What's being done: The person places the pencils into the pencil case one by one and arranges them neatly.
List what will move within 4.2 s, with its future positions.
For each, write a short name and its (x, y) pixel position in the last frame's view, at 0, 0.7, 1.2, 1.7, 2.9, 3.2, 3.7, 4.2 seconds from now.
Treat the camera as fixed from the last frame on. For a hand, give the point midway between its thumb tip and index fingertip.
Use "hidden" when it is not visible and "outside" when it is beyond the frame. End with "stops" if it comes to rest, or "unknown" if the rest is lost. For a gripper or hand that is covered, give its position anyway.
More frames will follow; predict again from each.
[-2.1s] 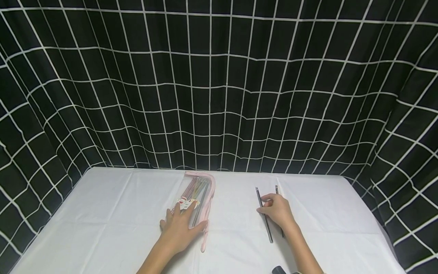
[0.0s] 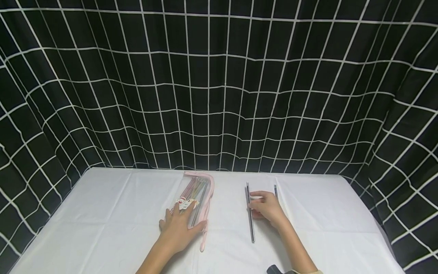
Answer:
dark gray pencil: (250, 212) (238, 210) (228, 206) (223, 203) (212, 200) (209, 202) (206, 200) (203, 200)
right hand: (257, 195) (245, 192) (239, 188) (235, 185) (228, 185) (224, 187) (220, 186) (219, 187)

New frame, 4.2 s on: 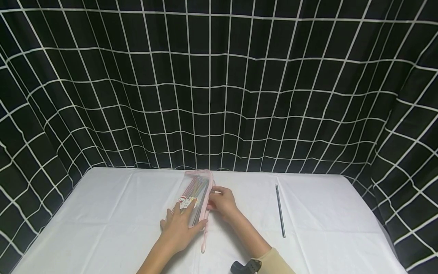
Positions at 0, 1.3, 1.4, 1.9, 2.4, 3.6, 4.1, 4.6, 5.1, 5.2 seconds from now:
right hand: (220, 187) (235, 188) (236, 188) (241, 189) (247, 188) (283, 184) (285, 192) (281, 197) stops

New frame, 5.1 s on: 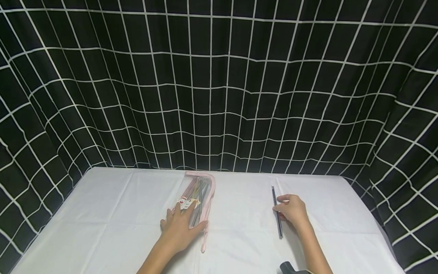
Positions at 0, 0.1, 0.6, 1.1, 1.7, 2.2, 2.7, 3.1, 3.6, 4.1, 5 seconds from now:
dark gray pencil: (276, 212) (276, 212) (270, 212) (264, 212) (254, 211) (241, 206) (230, 203) (223, 202) (215, 201) (208, 201) (203, 202)
right hand: (281, 198) (280, 198) (274, 197) (269, 197) (260, 196) (249, 192) (240, 189) (234, 188) (229, 186) (224, 188) (223, 189)

